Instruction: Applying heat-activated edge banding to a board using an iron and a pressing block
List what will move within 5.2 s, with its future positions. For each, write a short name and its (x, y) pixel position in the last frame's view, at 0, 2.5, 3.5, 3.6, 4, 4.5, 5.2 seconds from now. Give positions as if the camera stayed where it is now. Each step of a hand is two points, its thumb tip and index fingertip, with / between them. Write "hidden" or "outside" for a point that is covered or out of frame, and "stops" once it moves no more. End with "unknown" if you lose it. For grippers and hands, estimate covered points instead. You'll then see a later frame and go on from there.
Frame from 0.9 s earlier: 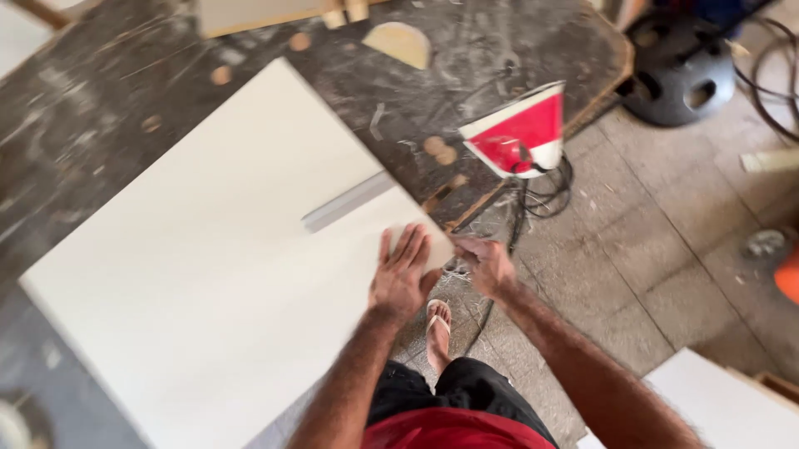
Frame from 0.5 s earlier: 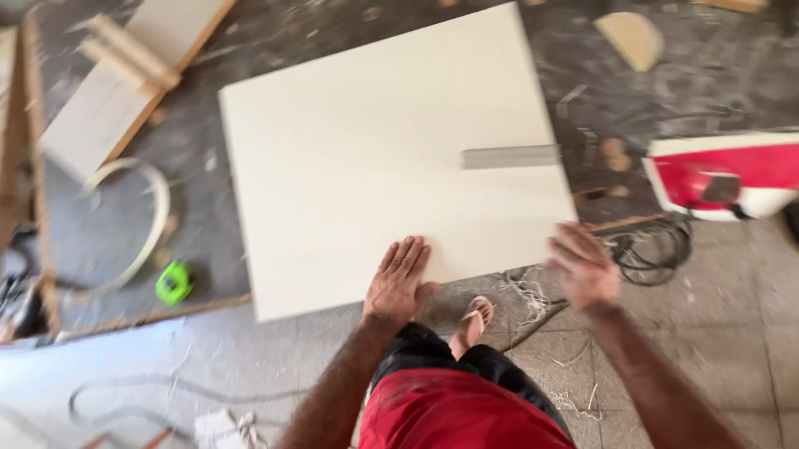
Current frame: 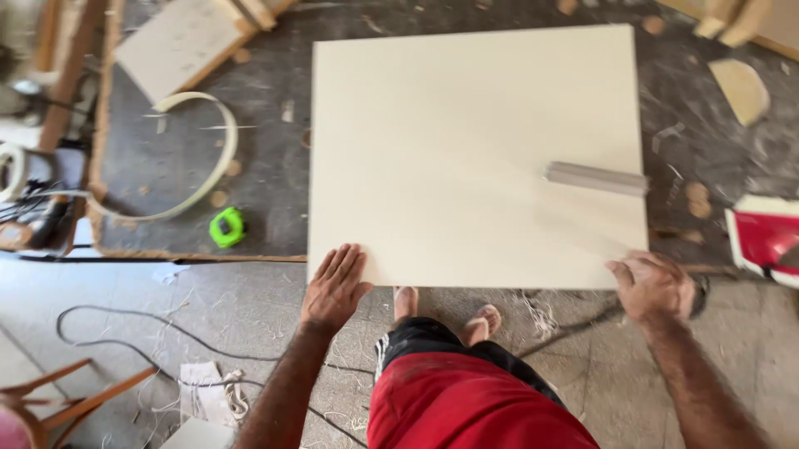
large white board: (477, 160) (692, 200) (454, 193) (436, 193) stops
silver metal scraper bar: (597, 180) hidden (701, 204) (687, 204) (629, 193) (634, 105) (599, 45)
left hand: (372, 284)/(365, 255) (401, 243)/(412, 275) unknown

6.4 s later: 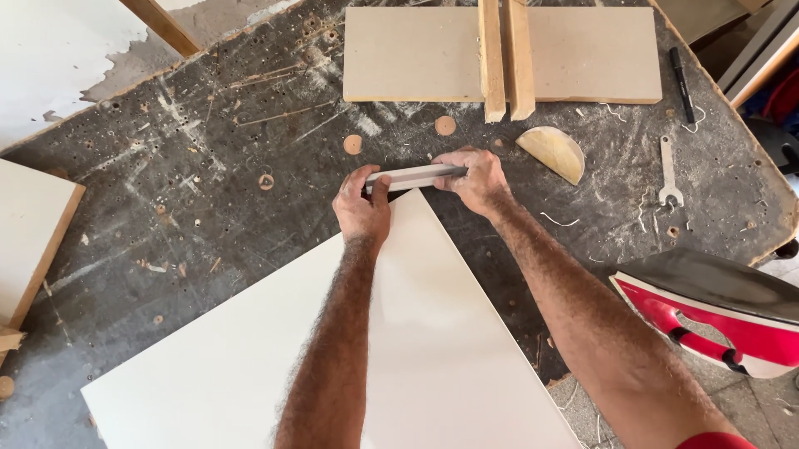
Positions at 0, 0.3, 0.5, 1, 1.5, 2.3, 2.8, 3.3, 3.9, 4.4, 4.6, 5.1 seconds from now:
large white board: (340, 380) (340, 380) (340, 380) (340, 380) (340, 380) (340, 380) (340, 380) (323, 397) (323, 374) (321, 401) (325, 389) (318, 397)
silver metal scraper bar: (412, 178) (416, 183) (423, 190) (457, 239) (511, 320) (576, 433) (579, 444) (566, 417) (587, 431) outside outside outside
left hand: (385, 173)/(378, 167) (386, 172)/(381, 165) (394, 178)/(387, 168) (436, 227)/(426, 219) (493, 309)/(483, 299) (572, 430)/(562, 411) (568, 423)/(565, 408) (441, 401)/(430, 365) outside/(245, 392) outside/(244, 399) outside/(248, 390) outside/(251, 382)
right hand: (432, 182)/(434, 161) (433, 191)/(438, 171) (440, 200)/(444, 180) (473, 251)/(477, 230) (529, 334)/(532, 313) outside/(601, 436) outside/(594, 447) outside/(576, 422) outside/(596, 439) outside outside outside

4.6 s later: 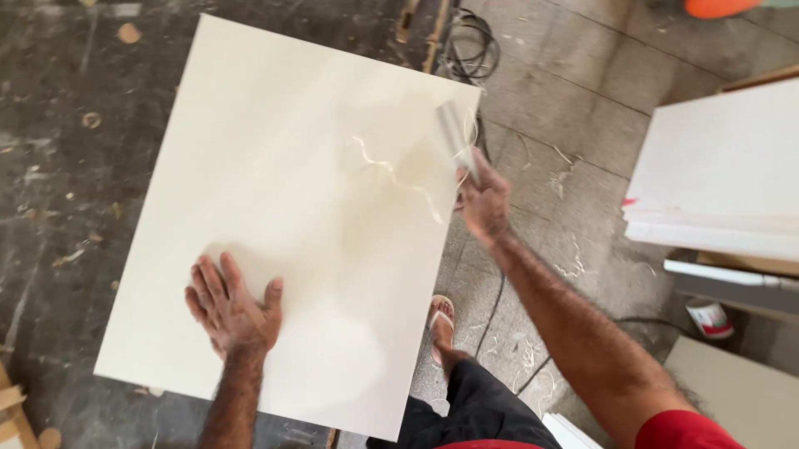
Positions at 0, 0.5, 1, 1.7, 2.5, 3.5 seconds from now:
large white board: (300, 231) (289, 228) (288, 232) (294, 222) (291, 226) (285, 193)
silver metal scraper bar: (458, 141) (449, 266) (446, 222) (394, 343) outside outside
left hand: (283, 283)/(227, 255) (282, 282)/(227, 254) (282, 280)/(230, 255) (285, 279)/(232, 252) (281, 282)/(228, 255) (371, 382)/(350, 348)
right hand: (460, 166)/(470, 144) (455, 266)/(470, 243) (457, 223)/(467, 207) (420, 327)/(432, 302) (398, 428)/(411, 395) outside/(439, 423)

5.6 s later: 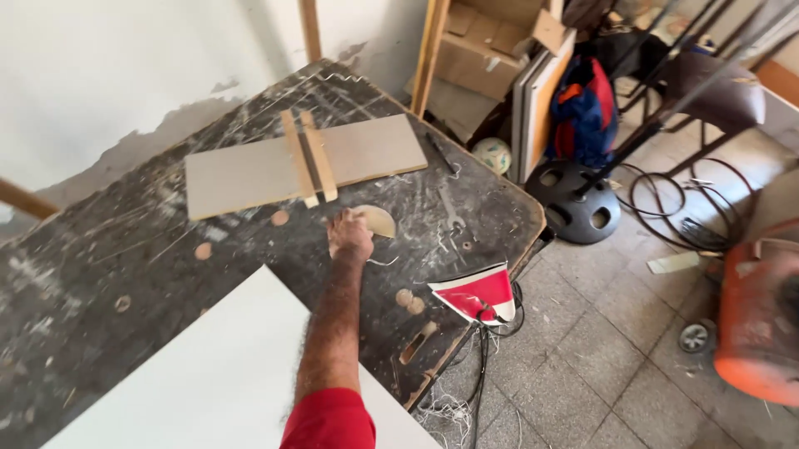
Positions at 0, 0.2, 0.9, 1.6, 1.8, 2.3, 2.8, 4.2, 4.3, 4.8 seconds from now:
large white board: (231, 405) (231, 405) (231, 405) outside outside outside outside outside (193, 439) (204, 428)
half-round sanding pad: hidden hidden (410, 354) (292, 284) (275, 264) (298, 279) (296, 269) (363, 360) (410, 407) (394, 386)
left hand: (373, 234)/(362, 218) (370, 260)/(361, 258) (410, 414)/(402, 402) (217, 420)/(156, 400) (216, 421)/(154, 402) (217, 417)/(158, 397) (224, 420)/(163, 397) (208, 418)/(151, 396) stops

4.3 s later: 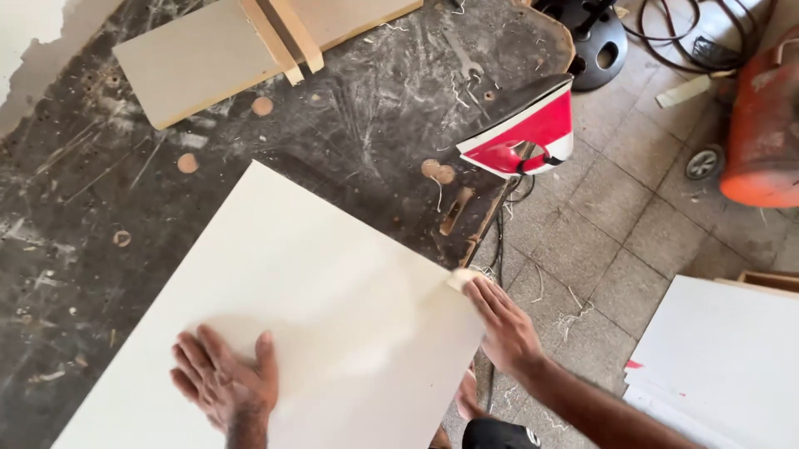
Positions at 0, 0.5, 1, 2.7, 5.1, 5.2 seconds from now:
large white board: (262, 355) (272, 344) (283, 347) (307, 398) (276, 433) (272, 439)
half-round sanding pad: (469, 282) (447, 266) (498, 293) (494, 298) (433, 406) (447, 382)
left hand: (269, 333)/(203, 327) (273, 329)/(207, 324) (272, 328)/(206, 322) (360, 423)/(324, 372) (349, 411)/(318, 365) (349, 407)/(317, 363)
right hand: (485, 313)/(463, 279) (474, 309)/(445, 270) (508, 315)/(488, 290) (503, 302)/(502, 282) (445, 404)/(446, 359) (440, 388)/(470, 337)

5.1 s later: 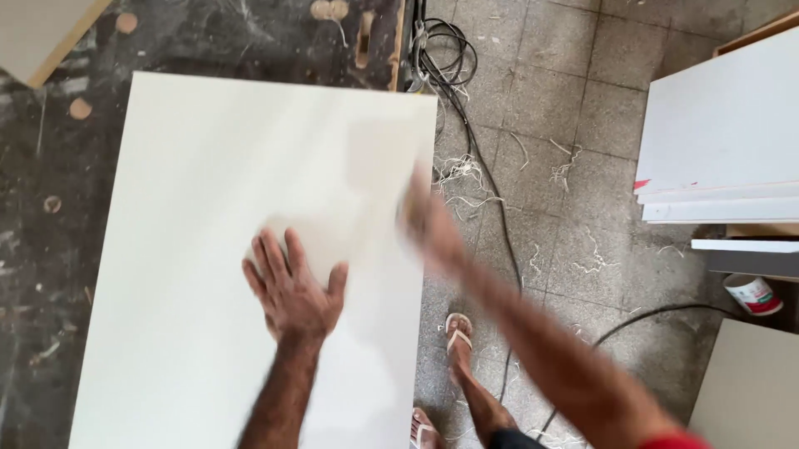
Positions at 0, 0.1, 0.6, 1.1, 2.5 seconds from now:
large white board: (256, 281) (254, 284) (261, 289) (257, 315) (259, 293)
half-round sanding pad: (412, 215) (412, 179) (404, 280) (401, 343) (402, 417)
left hand: (342, 265)/(288, 231) (340, 263)/(287, 231) (345, 397)/(300, 359) (349, 398)/(301, 358) (343, 405)/(297, 362)
right hand: (417, 199)/(409, 172) (403, 182)/(416, 128) (422, 256)/(391, 284) (388, 356)/(418, 287) (402, 415)/(420, 360)

